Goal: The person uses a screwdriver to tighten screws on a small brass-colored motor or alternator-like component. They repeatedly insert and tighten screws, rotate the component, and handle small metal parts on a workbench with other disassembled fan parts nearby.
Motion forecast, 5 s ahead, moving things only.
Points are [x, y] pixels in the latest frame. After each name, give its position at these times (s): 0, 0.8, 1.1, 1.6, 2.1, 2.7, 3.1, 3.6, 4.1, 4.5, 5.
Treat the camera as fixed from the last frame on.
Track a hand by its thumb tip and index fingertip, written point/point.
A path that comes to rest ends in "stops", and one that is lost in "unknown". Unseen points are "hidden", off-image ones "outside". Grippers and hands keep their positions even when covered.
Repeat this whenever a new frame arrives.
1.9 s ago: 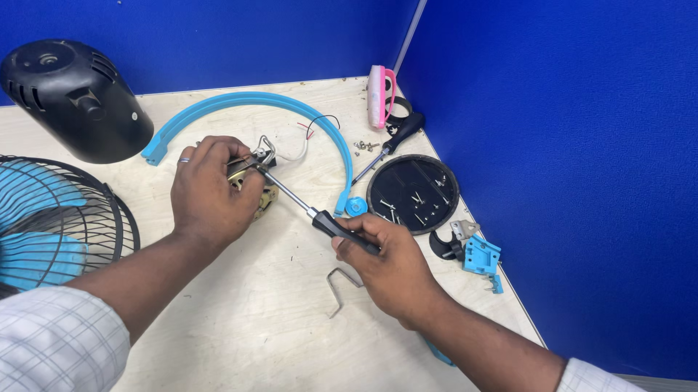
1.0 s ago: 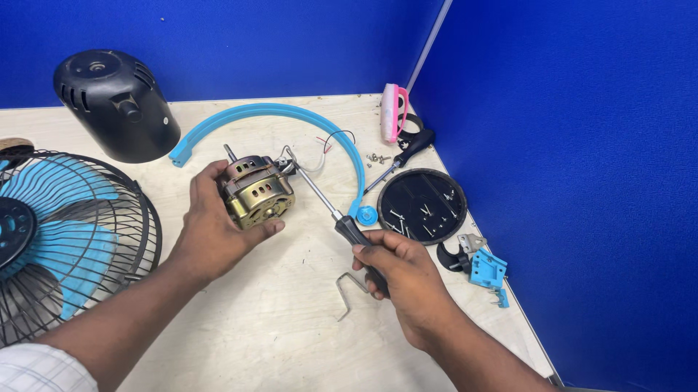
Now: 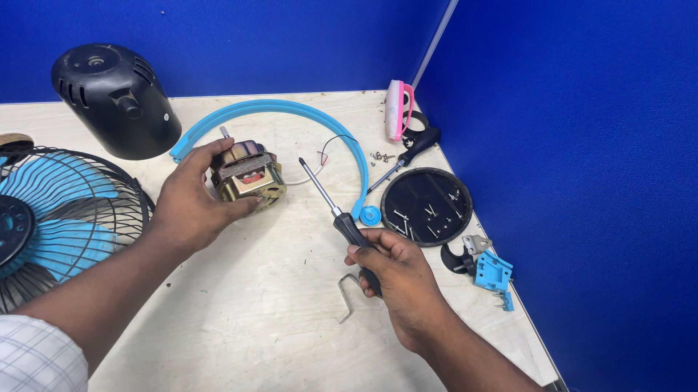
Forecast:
large black-handled screwdriver: [342, 220] [376, 255] [363, 260] [379, 256] stops
long silver screw: hidden hidden hidden hidden [395, 207] [366, 225] [343, 262] [350, 261] [339, 274] [330, 279] [330, 279]
left hand: [257, 204]/[227, 142] [328, 256]/[325, 239] [360, 271]/[362, 260] [364, 252]/[368, 233] [367, 232]/[371, 211] [358, 231]/[362, 224] [338, 258]/[343, 254] [339, 258]/[340, 266] [326, 266]/[330, 271] [322, 275]/[329, 275] [321, 274]/[324, 278]
right hand: [351, 249]/[348, 248] [366, 284]/[375, 275] [371, 289]/[381, 272] [404, 232]/[401, 227] [403, 209]/[400, 211] [373, 234]/[368, 233] [352, 256]/[346, 261] [352, 266]/[352, 260] [343, 258]/[336, 274] [344, 286]/[351, 270] [331, 282]/[335, 279]

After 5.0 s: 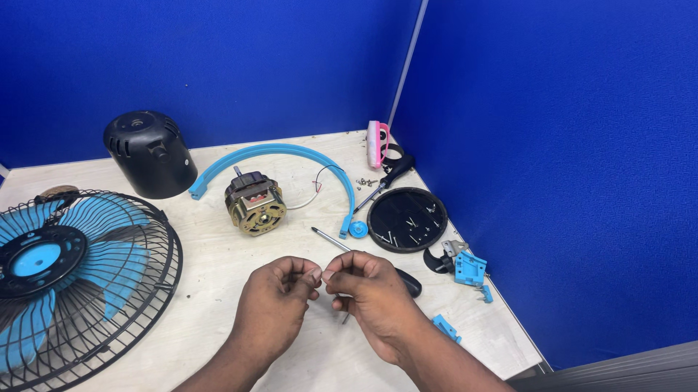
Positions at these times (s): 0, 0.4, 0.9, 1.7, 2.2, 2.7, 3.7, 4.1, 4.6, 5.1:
long silver screw: [323, 277] [320, 284] [306, 271] [313, 274] [303, 279] [296, 272] [262, 272] [255, 243] [259, 228] [274, 224]
left hand: [315, 275]/[319, 280] [310, 279]/[315, 283] [305, 265]/[295, 283] [309, 277]/[310, 282] [298, 275]/[296, 292] [292, 263]/[287, 288] [263, 283]/[265, 264] [253, 244]/[261, 246] [245, 226]/[247, 229] [249, 234]/[237, 228]
right hand: [323, 275]/[326, 274] [323, 294]/[319, 282] [313, 276]/[313, 273] [320, 270]/[319, 268] [307, 279]/[312, 274] [312, 277]/[314, 271] [315, 274]/[312, 270] [265, 264]/[267, 255] [265, 237]/[270, 236] [284, 232]/[287, 230]

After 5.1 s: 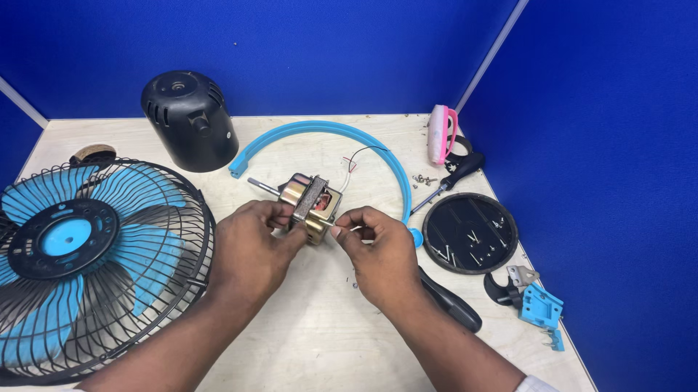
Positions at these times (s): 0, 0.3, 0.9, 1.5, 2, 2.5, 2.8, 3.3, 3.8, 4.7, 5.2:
brass-colored fan motor: [310, 207] [308, 212] [306, 210] [310, 212] [318, 218] [321, 232] stops
large black-handled screwdriver: [417, 271] [417, 271] [417, 271] [417, 271] [417, 271] [417, 271] [417, 271] [419, 277] [420, 274] [381, 290] [365, 289]
left hand: [299, 232]/[285, 221] [297, 239]/[284, 222] [300, 243]/[287, 231] [299, 243]/[286, 225] [304, 246]/[294, 221] [303, 243]/[291, 228] [309, 270]/[291, 261] [359, 295]/[361, 291] [347, 290]/[343, 289] [274, 218]/[272, 215] [279, 220]/[283, 216]
right hand: [337, 235]/[340, 232] [326, 237]/[328, 233] [312, 240]/[316, 233] [310, 232]/[315, 222] [309, 237]/[321, 235] [404, 268]/[403, 265] [425, 305]/[422, 301] [451, 316]/[453, 288] [451, 319]/[456, 294] [403, 333]/[412, 318] [392, 331]/[396, 311]

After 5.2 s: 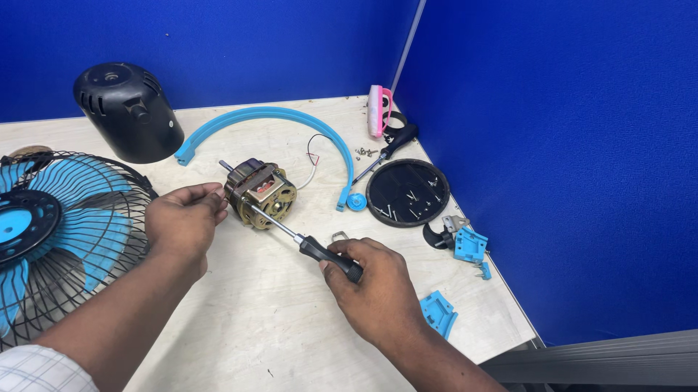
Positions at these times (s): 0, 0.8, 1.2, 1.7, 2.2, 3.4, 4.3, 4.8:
brass-colored fan motor: [260, 193] [266, 186] [269, 184] [269, 186] [269, 183] stops
left hand: [220, 193]/[224, 191] [229, 188]/[234, 185] [231, 183]/[240, 182] [233, 181]/[241, 183] [244, 195]/[241, 178] [242, 191]/[236, 173] [242, 191]/[242, 175] [242, 193]/[242, 178]
right hand: [327, 267]/[333, 255] [320, 269]/[324, 252] [320, 272]/[327, 249] [326, 273]/[330, 249] [331, 277]/[343, 249] [334, 263]/[343, 243] [321, 281]/[343, 258] [339, 252]/[323, 264]

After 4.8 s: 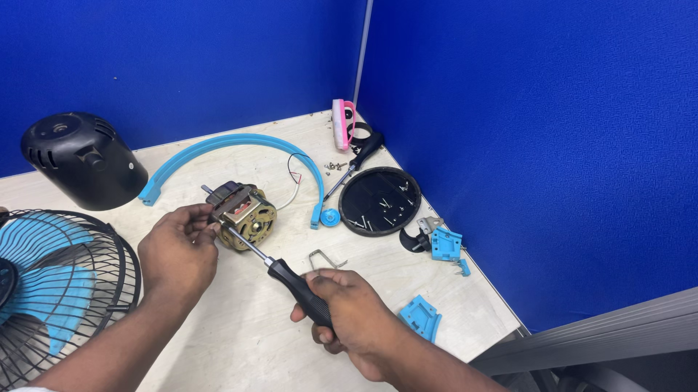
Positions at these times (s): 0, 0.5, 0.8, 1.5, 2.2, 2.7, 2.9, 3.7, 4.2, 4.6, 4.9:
large black-handled screwdriver: [276, 268] [276, 258] [272, 258] [280, 253] [281, 255] [279, 256] [279, 251] [277, 253] [278, 251] stops
left hand: [211, 231]/[210, 215] [218, 231]/[209, 214] [215, 230]/[208, 214] [200, 211]/[211, 204] [202, 205]/[208, 212] [205, 207]/[210, 215] [197, 197]/[202, 212] [194, 199]/[205, 221] [201, 214]/[214, 220] [197, 206]/[204, 219] [201, 218]/[207, 220]
right hand: [314, 280]/[299, 294] [314, 302]/[316, 274] [314, 267]/[302, 273] [307, 282]/[326, 273] [310, 289]/[322, 285] [307, 286]/[320, 283] [308, 282]/[317, 280] [306, 283]/[319, 278] [308, 280]/[318, 280] [310, 275]/[319, 276] [310, 273]/[318, 273]

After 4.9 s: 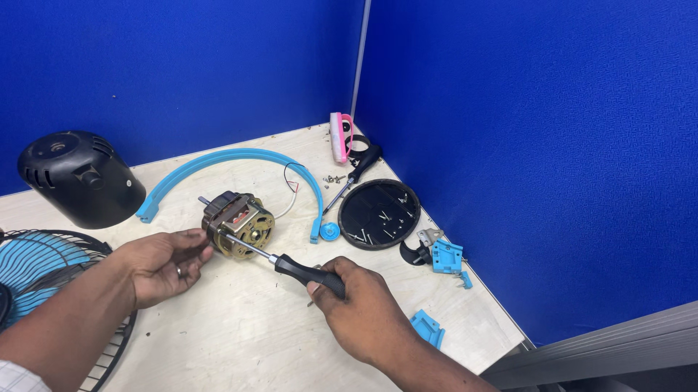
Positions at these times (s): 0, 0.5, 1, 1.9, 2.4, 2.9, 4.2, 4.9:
large black-handled screwdriver: [281, 262] [281, 259] [278, 260] [276, 259] [274, 260] [270, 253] [275, 256] [279, 256]
left hand: [200, 233]/[206, 235] [217, 232]/[209, 221] [221, 230]/[208, 223] [212, 235]/[207, 221] stops
right hand: [311, 287]/[319, 287] [313, 283]/[320, 292] [310, 282]/[319, 279] [307, 252]/[305, 274] [303, 256]/[306, 276] [309, 240]/[305, 266] [290, 262]/[282, 269] [301, 276]/[303, 262]

